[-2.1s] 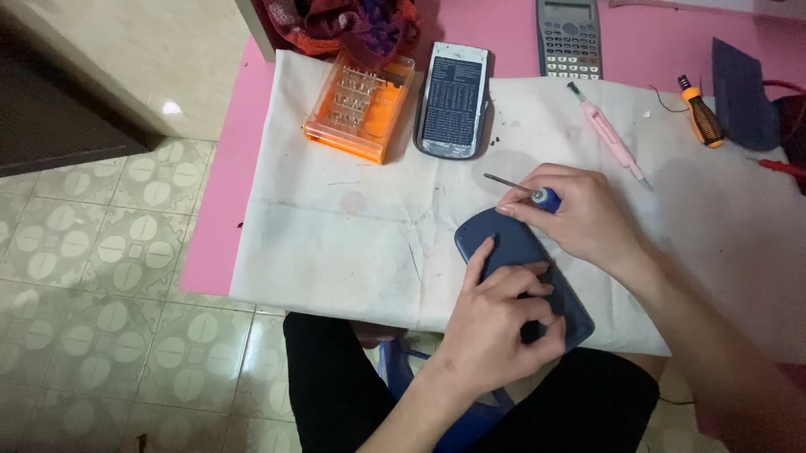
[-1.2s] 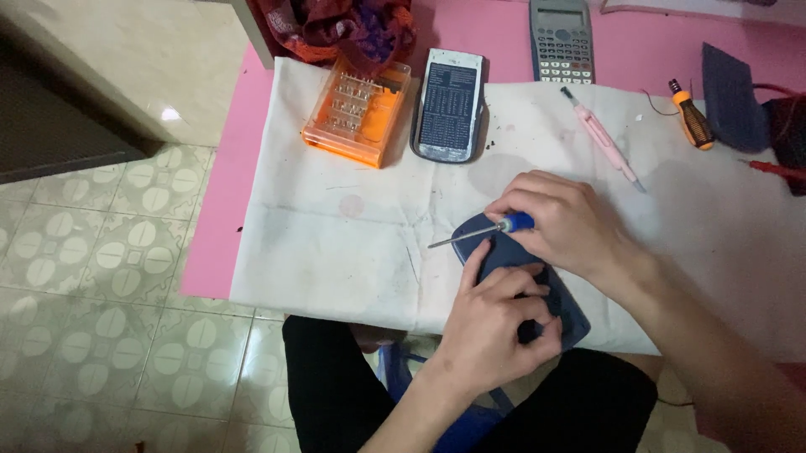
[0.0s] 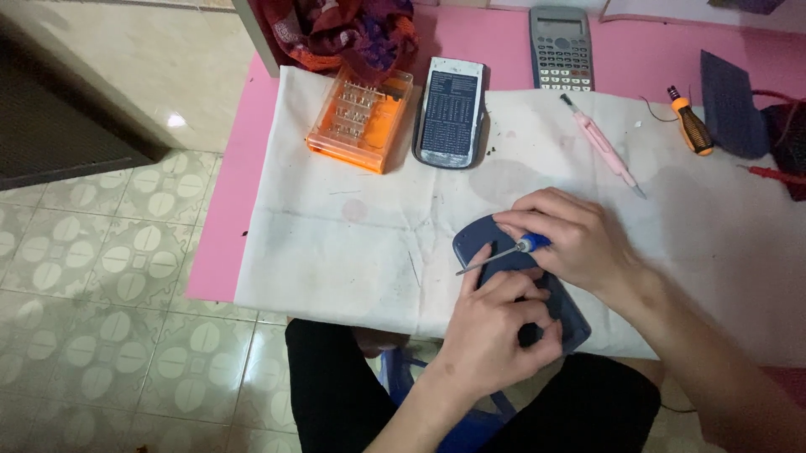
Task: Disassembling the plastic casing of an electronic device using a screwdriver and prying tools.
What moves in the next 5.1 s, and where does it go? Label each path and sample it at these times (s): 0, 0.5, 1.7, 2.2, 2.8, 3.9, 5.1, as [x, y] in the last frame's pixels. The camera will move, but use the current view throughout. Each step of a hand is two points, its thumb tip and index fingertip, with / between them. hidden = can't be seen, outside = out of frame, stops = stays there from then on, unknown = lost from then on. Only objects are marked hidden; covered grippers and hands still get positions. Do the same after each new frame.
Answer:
blue-handled screwdriver: [530, 243] [530, 228] [518, 223] [530, 209] [523, 217] [535, 251] [621, 188]
left hand: [557, 330]/[550, 333] [557, 327]/[548, 333] [558, 328]/[548, 333] [558, 327]/[548, 335] [556, 327]/[549, 333] [556, 328]/[548, 333] [563, 336]/[574, 296]
right hand: [520, 218]/[499, 216] [502, 223]/[499, 218] [518, 225]/[497, 217] [496, 215]/[500, 204] [500, 216]/[496, 211] [507, 230]/[497, 220] [642, 209]/[654, 154]

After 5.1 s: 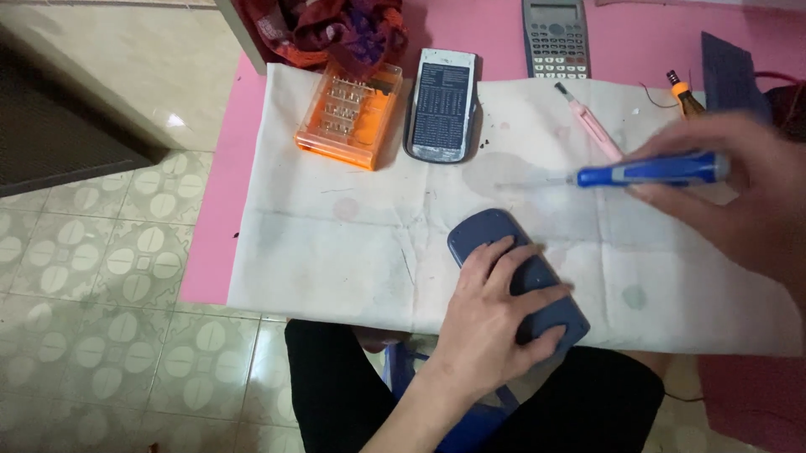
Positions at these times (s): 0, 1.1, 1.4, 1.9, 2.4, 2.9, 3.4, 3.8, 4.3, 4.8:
blue-handled screwdriver: [617, 175] [564, 143] [555, 146] [550, 148] [542, 151] [522, 148] [525, 155] [527, 160] [531, 168] [528, 161]
left hand: [560, 328]/[571, 287] [562, 321]/[546, 253] [563, 318]/[548, 253] [563, 319]/[547, 253] [563, 319]/[547, 253] [562, 321]/[546, 255] [562, 319]/[545, 255] [568, 386]/[545, 251] [573, 372]/[548, 253] [581, 375]/[549, 255]
right hand: [640, 196]/[651, 139] [585, 86]/[606, 107] [577, 83]/[589, 98] [571, 84]/[588, 98] [554, 97]/[581, 141] [538, 118]/[562, 128] unknown

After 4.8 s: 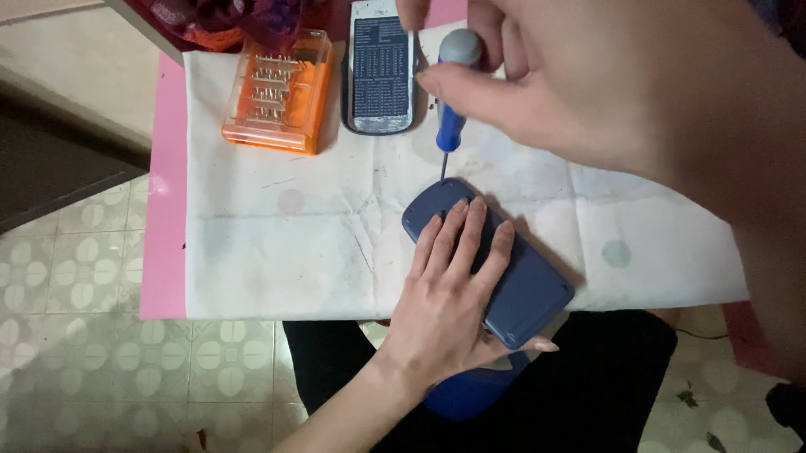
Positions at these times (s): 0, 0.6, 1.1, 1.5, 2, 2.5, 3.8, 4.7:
blue-handled screwdriver: [450, 126] [438, 132] [421, 126] [424, 120] [454, 129] [476, 140] [436, 146] [449, 133]
left hand: [553, 354]/[510, 225] [550, 351]/[511, 227] [547, 346]/[509, 225] [542, 341]/[494, 236] [536, 346]/[507, 228] [539, 347]/[510, 228] [533, 342]/[506, 231] [532, 339]/[505, 231]
right hand: [433, 77]/[439, 54] [389, 67]/[487, 71] [358, 67]/[349, 78] [404, 79]/[379, 70] [437, 108]/[452, 73] [464, 139]/[567, 78] [440, 134]/[361, 71] [459, 138]/[379, 47]

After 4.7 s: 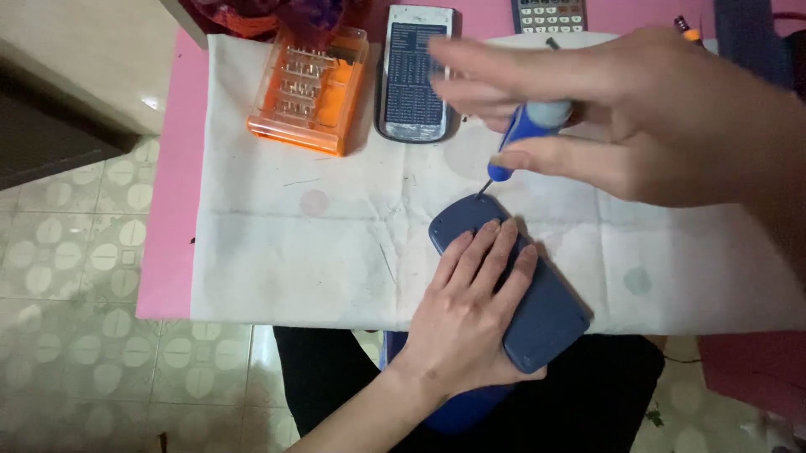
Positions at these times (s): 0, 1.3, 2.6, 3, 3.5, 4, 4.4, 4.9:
blue-handled screwdriver: [510, 151] [515, 170] [513, 168] [545, 145] [517, 141] [500, 140] [517, 150] [518, 150]
right hand: [519, 157]/[449, 56] [533, 170]/[559, 161] [558, 151]/[525, 158] [526, 159]/[609, 133] [496, 167]/[505, 161] [503, 155]/[501, 135] [515, 85]/[576, 97] [507, 158]/[530, 157]

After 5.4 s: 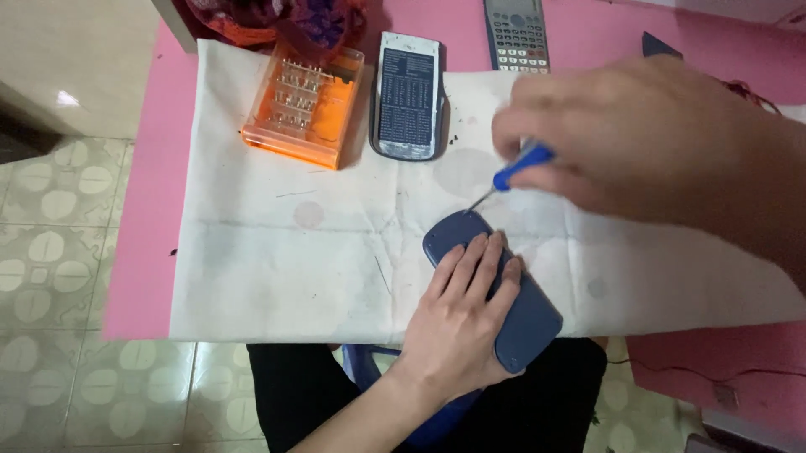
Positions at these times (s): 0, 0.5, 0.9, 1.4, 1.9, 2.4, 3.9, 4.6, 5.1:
dark blue calculator casing: [494, 289] [496, 291] [493, 289] [491, 286] [491, 287] [493, 289] [492, 287] [489, 319] [487, 324]
blue-handled screwdriver: [516, 170] [522, 177] [511, 202] [505, 190] [492, 195] hidden [525, 228] [576, 272] [588, 251]
left hand: [529, 359]/[519, 262] [533, 361]/[520, 265] [528, 360]/[523, 265] [530, 364]/[519, 271] [531, 362]/[521, 272] [531, 368]/[519, 274] [507, 279]/[434, 225] [490, 279]/[481, 245] [487, 269]/[481, 244]
right hand: [519, 182]/[530, 155] [514, 163]/[530, 162] [522, 210]/[520, 195] [503, 184]/[523, 188] [466, 164]/[517, 140] [521, 202]/[524, 213] [546, 233]/[547, 220] [578, 287]/[593, 270] [575, 274]/[532, 261]

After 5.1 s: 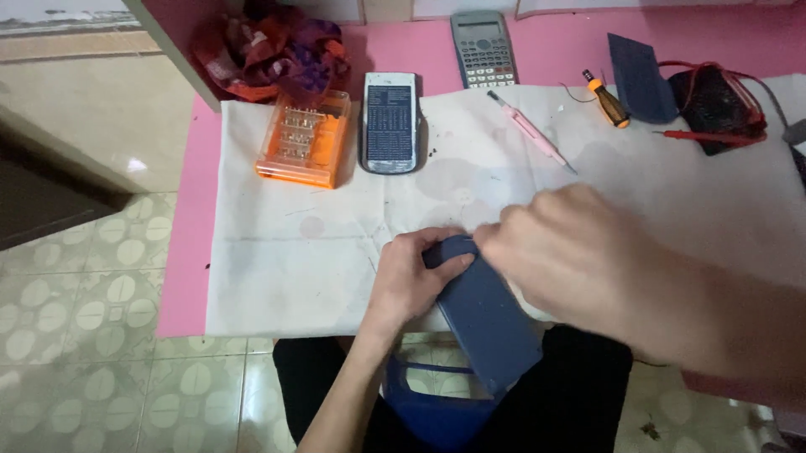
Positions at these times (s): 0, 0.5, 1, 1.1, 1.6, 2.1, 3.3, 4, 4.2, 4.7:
dark blue calculator casing: [485, 315] [483, 295] [497, 248] stops
blue-handled screwdriver: [541, 227] [550, 207] [558, 167] [557, 166] [563, 163] [476, 112] [448, 134] [508, 101] [501, 106] [489, 117]
left hand: [468, 259]/[464, 238] [479, 240]/[478, 217] [493, 193]/[492, 173] [479, 167]/[493, 175] [391, 113]/[430, 113] [328, 71]/[331, 79] [330, 82]/[369, 93] [340, 93]/[380, 103] stops
right hand: [537, 251]/[501, 244] [539, 221]/[551, 206] [551, 174]/[562, 156] [552, 175]/[564, 158] [555, 169]/[561, 155] [453, 134]/[460, 109] [439, 145]/[433, 129] [466, 131]/[465, 122] [461, 132]/[460, 126] [456, 134]/[458, 141]

